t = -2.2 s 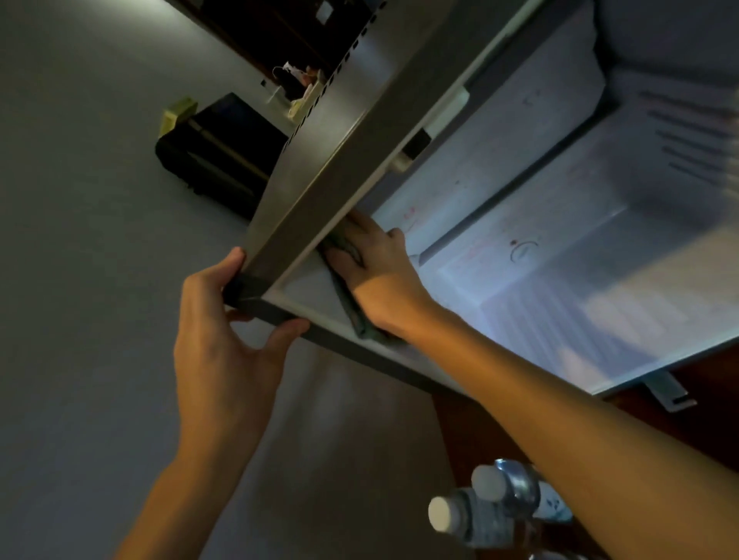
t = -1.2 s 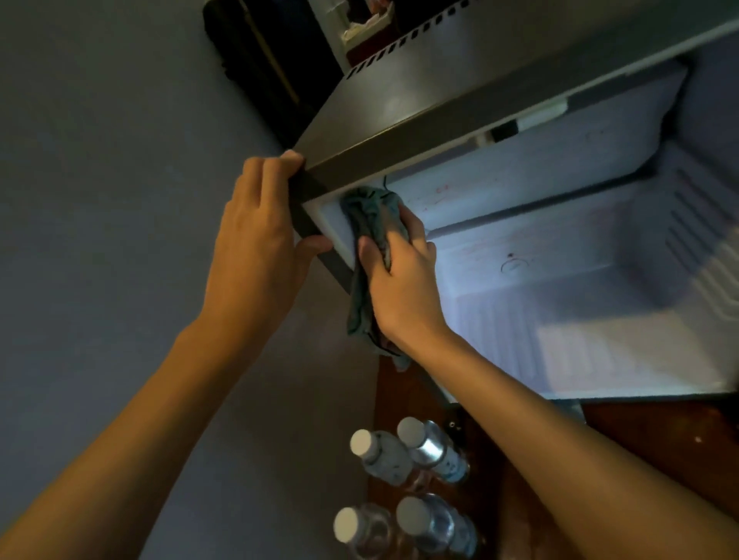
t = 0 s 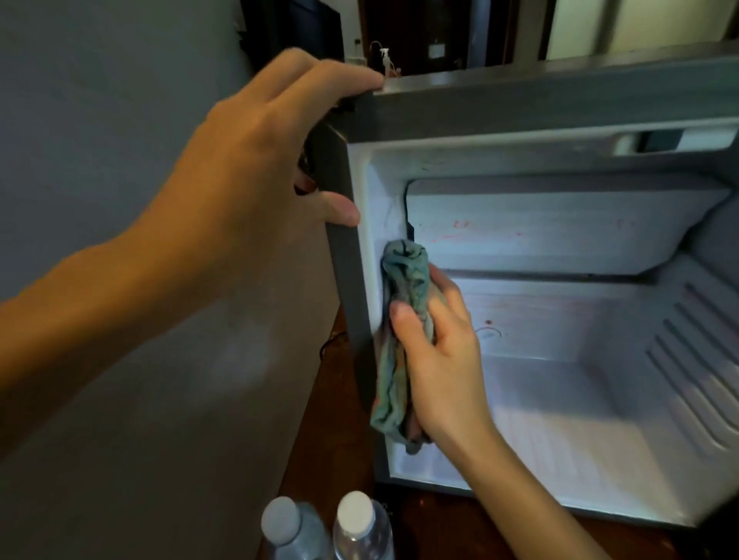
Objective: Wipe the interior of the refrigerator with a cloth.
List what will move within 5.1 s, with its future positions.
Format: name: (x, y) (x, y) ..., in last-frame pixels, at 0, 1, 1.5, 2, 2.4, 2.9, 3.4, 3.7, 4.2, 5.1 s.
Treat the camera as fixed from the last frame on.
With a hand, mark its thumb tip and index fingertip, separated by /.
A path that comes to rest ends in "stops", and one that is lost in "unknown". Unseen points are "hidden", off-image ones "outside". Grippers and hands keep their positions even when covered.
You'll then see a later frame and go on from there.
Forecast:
green cleaning cloth: (401, 335) (410, 318) (428, 268) (429, 210) (439, 216) (414, 355) (406, 242) (399, 296) (403, 382) (407, 273)
left hand: (358, 212)/(373, 80) (359, 207)/(375, 70) (357, 210)/(368, 73) (364, 221)/(372, 70) (367, 218)/(365, 75) (364, 209)/(364, 83) (355, 208)/(370, 81) (353, 209)/(353, 77) (381, 371)/(395, 367) (387, 361)/(376, 368)
right hand: (401, 301)/(395, 269) (416, 273)/(409, 248) (446, 211)/(428, 226) (450, 138)/(451, 154) (422, 144)/(416, 148) (397, 303)/(389, 312) (426, 161)/(423, 161) (409, 255)/(416, 216) (416, 363)/(422, 329) (426, 243)/(428, 221)

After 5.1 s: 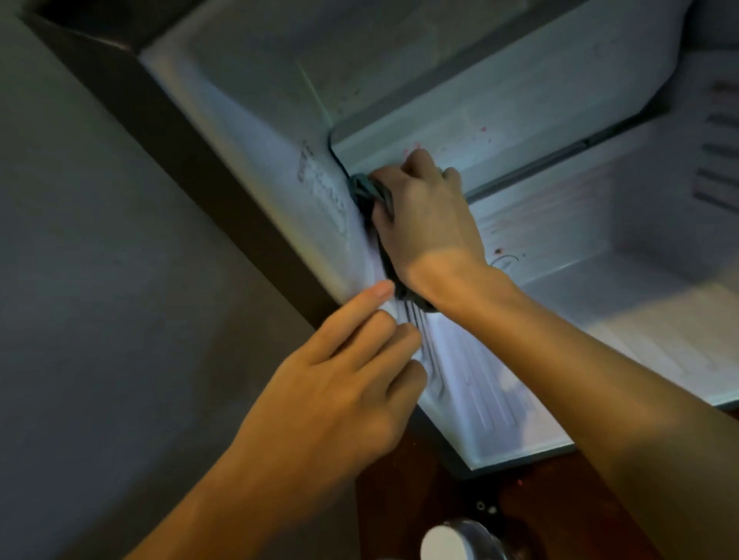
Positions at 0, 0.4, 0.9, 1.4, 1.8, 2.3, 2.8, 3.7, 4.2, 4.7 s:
green cleaning cloth: (379, 237) (420, 288) (408, 285) (404, 298) (405, 287) (442, 283) (393, 257) (418, 339) (423, 350) (453, 410)
left hand: (396, 349)/(389, 364) (394, 348)/(393, 363) (375, 364)/(392, 343) (377, 356)/(394, 348) (373, 361)/(384, 358) (354, 326)/(362, 312) (363, 314)/(365, 305) (376, 306)/(367, 293) (375, 300)/(365, 297) (368, 317)/(363, 298)
right hand: (382, 192)/(373, 166) (394, 224)/(361, 209) (377, 228)/(359, 216) (384, 249)/(359, 241) (383, 234)/(364, 226) (433, 237)/(427, 209) (379, 206)/(367, 198) (407, 287)/(386, 260) (423, 303)/(400, 266) (447, 362)/(449, 333)

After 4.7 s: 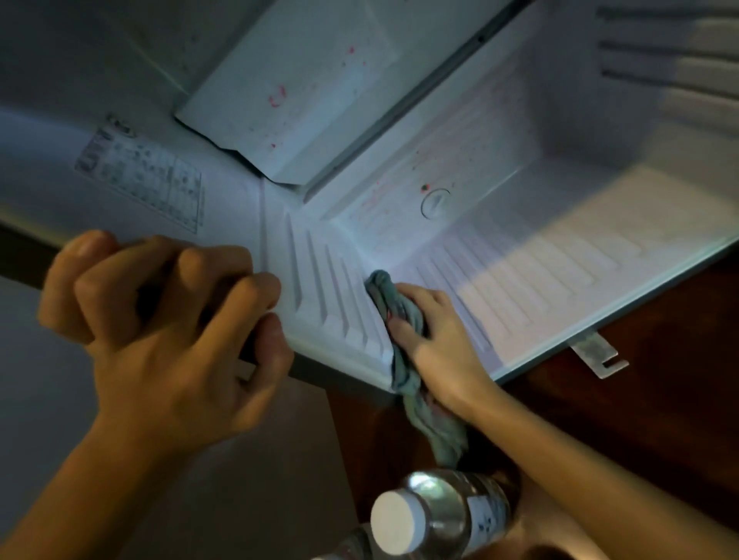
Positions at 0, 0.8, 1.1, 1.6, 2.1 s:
green cleaning cloth: (406, 364) (392, 335) (331, 306) (335, 284) (524, 274)
left hand: (262, 305)/(252, 285) (269, 302)/(254, 284) (271, 298)/(255, 278) (265, 304)/(254, 284) (314, 266)/(328, 271)
right hand: (391, 318)/(387, 288) (375, 307)/(371, 258) (307, 280)/(290, 210) (316, 254)/(287, 211) (500, 256)/(480, 174)

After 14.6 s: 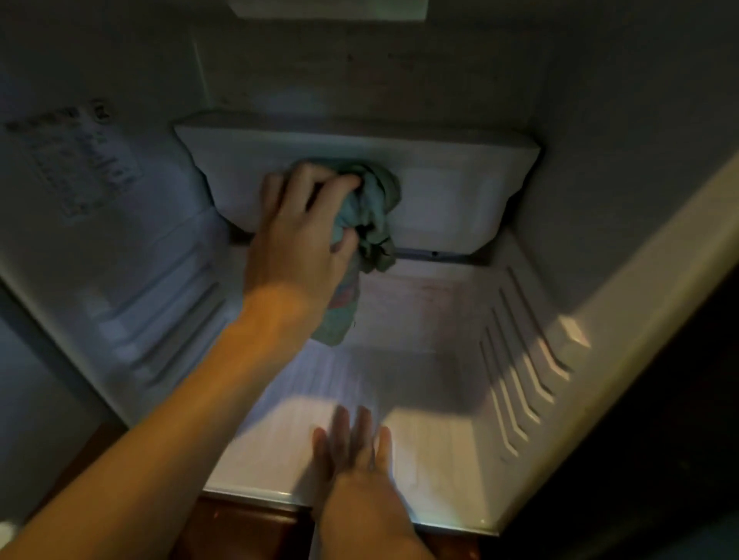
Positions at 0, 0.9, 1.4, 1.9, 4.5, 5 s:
green cleaning cloth: hidden (263, 194) (266, 194) (263, 205) hidden (425, 231)

